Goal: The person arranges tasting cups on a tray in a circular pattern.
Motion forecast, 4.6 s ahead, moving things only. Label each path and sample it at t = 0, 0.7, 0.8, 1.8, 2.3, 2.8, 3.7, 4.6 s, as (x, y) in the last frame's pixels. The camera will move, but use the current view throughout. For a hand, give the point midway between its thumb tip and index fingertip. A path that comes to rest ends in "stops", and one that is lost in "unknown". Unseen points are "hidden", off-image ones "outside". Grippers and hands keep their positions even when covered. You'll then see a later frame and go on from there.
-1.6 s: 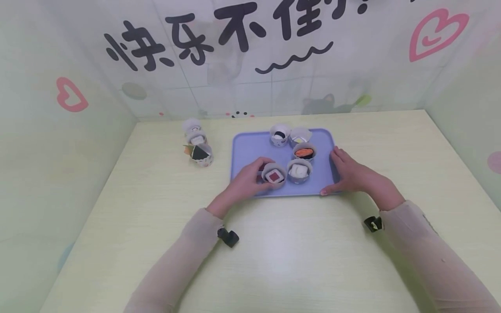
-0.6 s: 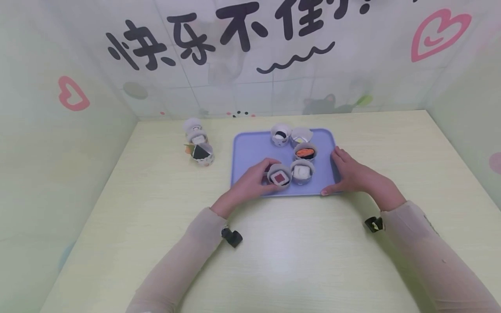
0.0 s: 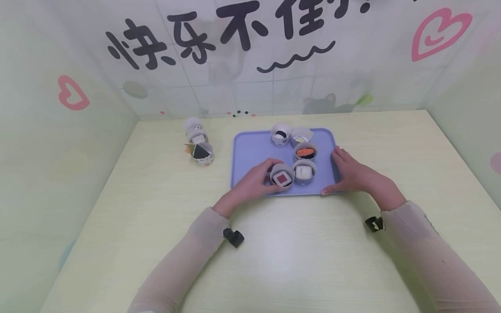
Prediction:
left hand: (276, 175) (269, 172) (268, 171) (245, 161) (230, 154) (216, 146) (194, 142) (184, 147)

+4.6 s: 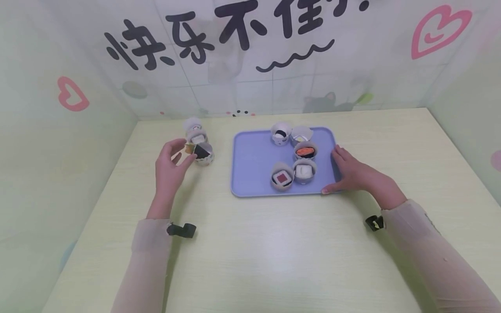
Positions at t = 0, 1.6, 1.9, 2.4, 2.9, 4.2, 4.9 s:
cup with seaweed cone hand roll: (202, 153) (202, 153) (202, 153) (206, 153) (209, 154) (237, 158) (251, 165)
left hand: (183, 147) (193, 153) (194, 153) unknown

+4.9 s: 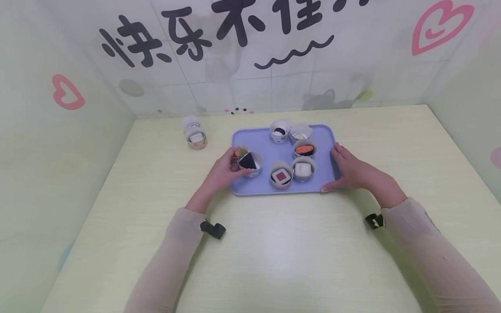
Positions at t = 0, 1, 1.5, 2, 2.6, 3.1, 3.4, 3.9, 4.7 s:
left hand: (240, 164) (248, 170) (246, 165) (237, 162) (222, 153) (208, 145) (199, 141) (191, 139) (186, 137)

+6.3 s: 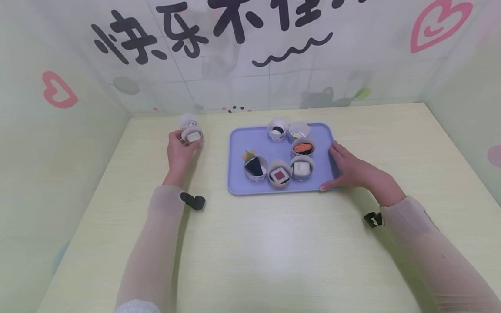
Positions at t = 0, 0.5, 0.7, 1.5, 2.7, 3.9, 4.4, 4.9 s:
cup with white square sushi: (193, 136) (194, 137) (196, 136) (210, 131) (244, 141) (252, 151) stops
left hand: (185, 136) (185, 136) (187, 135) (201, 131) (234, 140) (238, 147) (223, 133) (189, 113)

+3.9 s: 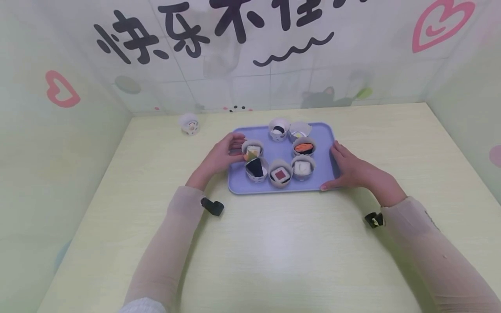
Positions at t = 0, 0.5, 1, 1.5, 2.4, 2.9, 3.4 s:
white patterned tasting cup: (189, 123) (189, 123) (189, 123) (189, 123) (191, 123) (210, 121) (241, 131)
left hand: (239, 147) (224, 133) (190, 113) (176, 115) (183, 121) (203, 118) (232, 128)

